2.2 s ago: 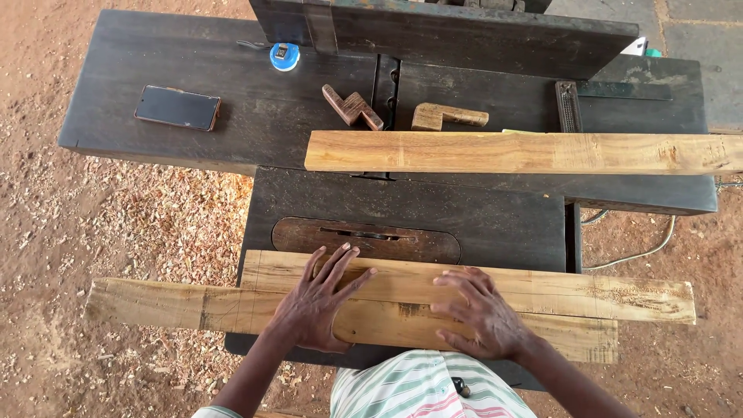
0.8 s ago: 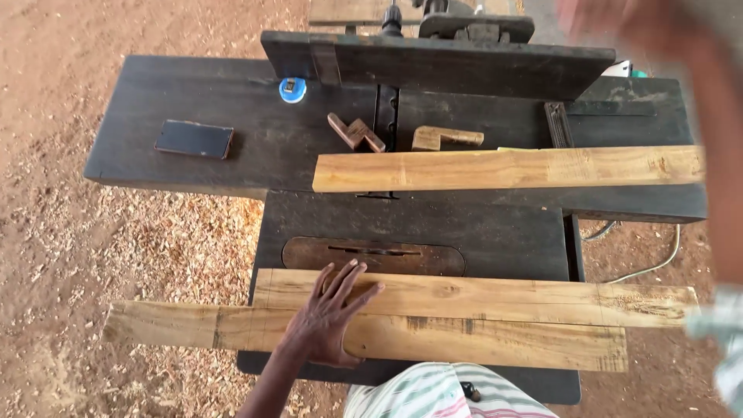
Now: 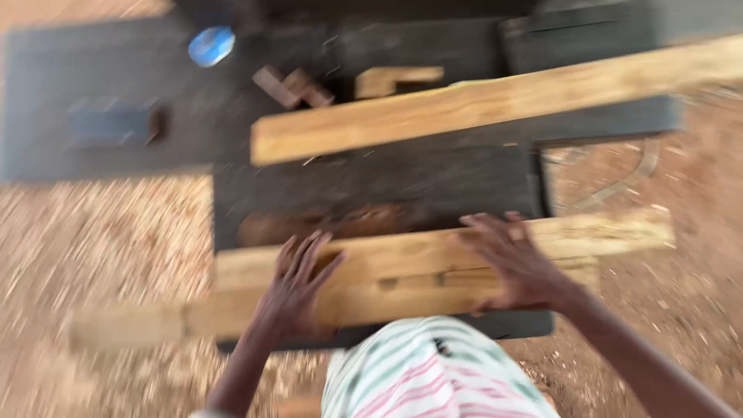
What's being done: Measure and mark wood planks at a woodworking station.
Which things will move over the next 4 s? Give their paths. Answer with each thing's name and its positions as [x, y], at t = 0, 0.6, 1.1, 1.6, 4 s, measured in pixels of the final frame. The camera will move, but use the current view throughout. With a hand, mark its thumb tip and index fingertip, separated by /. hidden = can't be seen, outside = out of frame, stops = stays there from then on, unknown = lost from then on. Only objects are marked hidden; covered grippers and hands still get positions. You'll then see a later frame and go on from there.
wooden plank with dark marks and tenon end: [337, 304] [337, 304] [337, 304] [337, 304] [325, 330]
pale wooden plank with a knot: [441, 252] [441, 252] [441, 252] [441, 252] [383, 250]
black smartphone: [114, 125] [114, 125] [114, 125] [120, 165] [229, 92]
left hand: [337, 333]/[343, 252] [230, 295]/[171, 276] [147, 219]/[122, 191] [135, 193]/[125, 142] [147, 356]/[156, 354]
right hand: [471, 314]/[458, 235] [498, 303]/[463, 225] [497, 274]/[475, 229] [490, 301]/[475, 244] [554, 220]/[535, 181]

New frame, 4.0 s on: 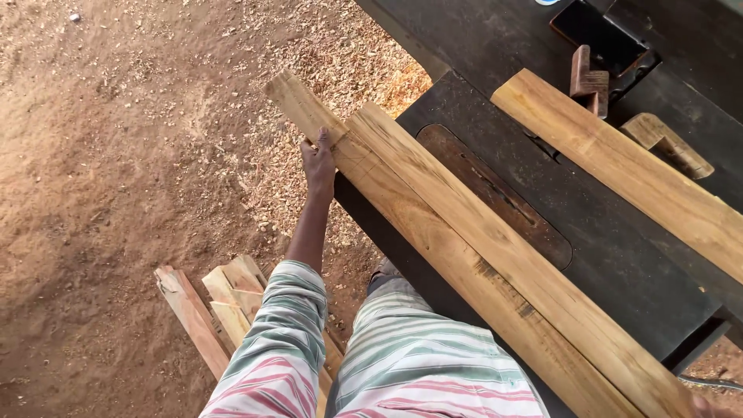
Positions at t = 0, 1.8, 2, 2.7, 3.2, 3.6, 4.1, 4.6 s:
wooden plank with dark marks and tenon end: [447, 253] [459, 232] [473, 249] [453, 241] [452, 258] stops
pale wooden plank with a knot: [517, 258] [489, 242] [505, 265] [497, 247] stops
left hand: [323, 129]/[314, 134] [336, 111]/[331, 119] [352, 108]/[326, 108] [349, 113]/[335, 108] [342, 110]/[333, 111] [345, 112]/[336, 116] stops

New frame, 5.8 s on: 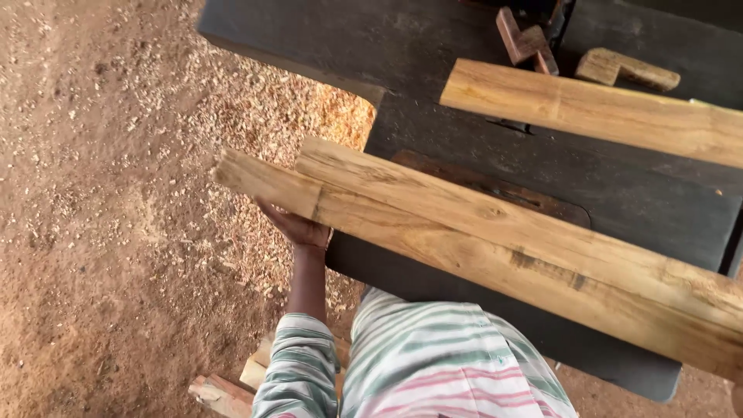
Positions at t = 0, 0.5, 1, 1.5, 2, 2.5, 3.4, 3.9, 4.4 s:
wooden plank with dark marks and tenon end: [470, 255] [451, 245] [380, 115] [297, 17] [294, 116] stops
pale wooden plank with a knot: [522, 230] [525, 230] [427, 106] [337, 20] [331, 104] stops
long golden wooden plank: [621, 116] [621, 116] [621, 116] [621, 116] [621, 116] outside [656, 250] [593, 259] [555, 245]
left hand: [259, 205]/[280, 183] [256, 130]/[296, 105] [367, 102]/[366, 113] [348, 75]/[287, 23] [448, 91]/[428, 38] [516, 111]/[539, 57] [380, 188]/[388, 175] [301, 217]/[296, 196] [254, 161]/[242, 141]

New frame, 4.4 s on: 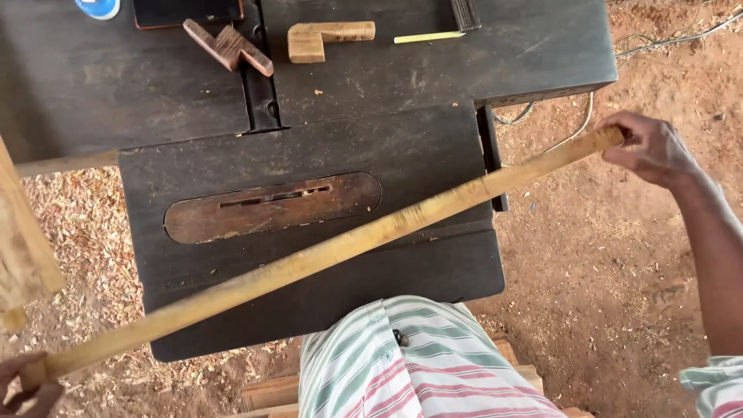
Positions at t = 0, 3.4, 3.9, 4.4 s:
long golden wooden plank: [337, 250] [328, 260] [323, 276] [376, 253]
left hand: [39, 350]/[8, 343] [103, 364]/[121, 360] [82, 401]/[100, 373] [82, 372]/[62, 400]

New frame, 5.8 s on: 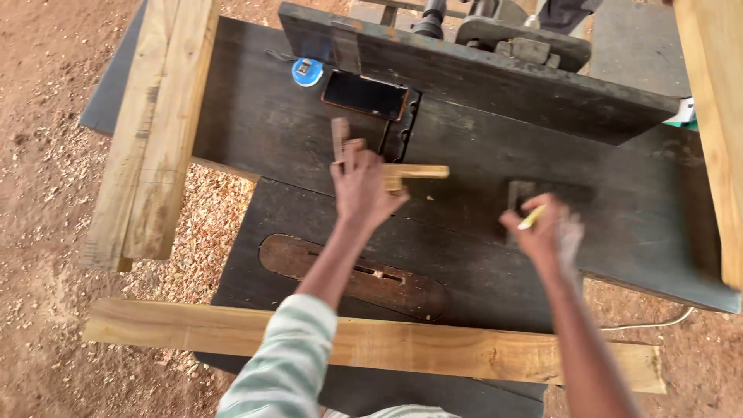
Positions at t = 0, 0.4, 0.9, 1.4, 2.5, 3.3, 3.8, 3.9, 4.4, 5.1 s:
long golden wooden plank: [377, 343] [377, 343] [377, 343] [341, 342] [379, 339] [340, 339] stops
blue tape measure: [306, 72] [306, 72] [316, 47] [299, 97] [312, 121] [312, 121] [312, 121] [312, 121] [313, 105] [475, 356]
dark wooden marking gauge: [346, 145] [237, 112] [253, 113] stops
light wooden L-shaped gauge: [406, 173] [310, 128] [322, 137] stops
dark metal try square: [521, 200] [433, 145] [444, 155] [444, 155] hidden [514, 279] [529, 187] stops
yellow pencil: [532, 217] [455, 164] [578, 344] [574, 376] [577, 374] outside [541, 240] [559, 235] [582, 353] [525, 359]
left hand: [407, 191]/[378, 160] [308, 129]/[272, 91] [322, 53]/[307, 32] [310, 108]/[294, 85] [473, 155]/[454, 146] [539, 322]/[534, 294] [327, 162]/[314, 128] [298, 147]/[286, 112] [312, 114]/[314, 93] [471, 352]/[467, 314]
right hand: [506, 216]/[530, 207] [428, 156]/[444, 154] [559, 311]/[569, 313] [561, 350]/[564, 359] [546, 405]/[556, 344] [607, 385]/[619, 359] [517, 241]/[544, 219] [527, 232]/[554, 213] [558, 327]/[567, 320] [493, 338]/[487, 317]

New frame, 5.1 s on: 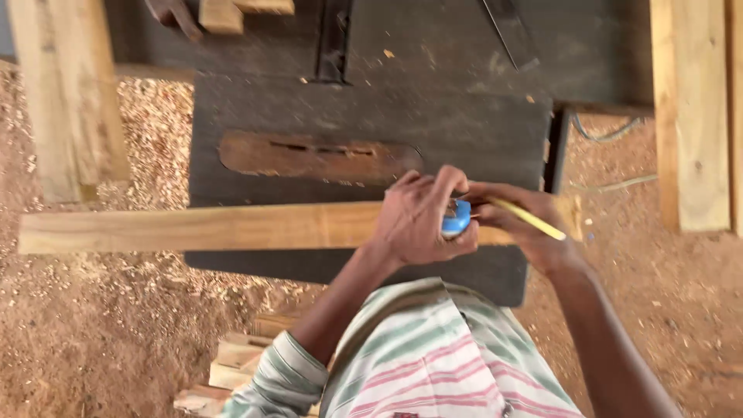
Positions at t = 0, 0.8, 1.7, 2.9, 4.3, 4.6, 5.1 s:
long golden wooden plank: [302, 226] [302, 226] [302, 226] [302, 226] [302, 226] [302, 226] [319, 241]
blue tape measure: [455, 217] [424, 255] [407, 246] [392, 239] [381, 233] [378, 203] [334, 150]
yellow pencil: [525, 217] [629, 210] [629, 206] [632, 230] [635, 229] [694, 264] [594, 260]
left hand: [462, 223]/[451, 185] [410, 230]/[405, 220] [408, 227]/[399, 217] [409, 225]/[398, 218] [410, 224]/[400, 217] [410, 194]/[393, 180] [372, 33]/[363, 12]
right hand: [487, 205]/[478, 186] [586, 196]/[584, 190] [589, 197]/[584, 191] [584, 209]/[588, 210] [586, 211]/[591, 212] [663, 212]/[653, 208] [577, 220]/[580, 220]

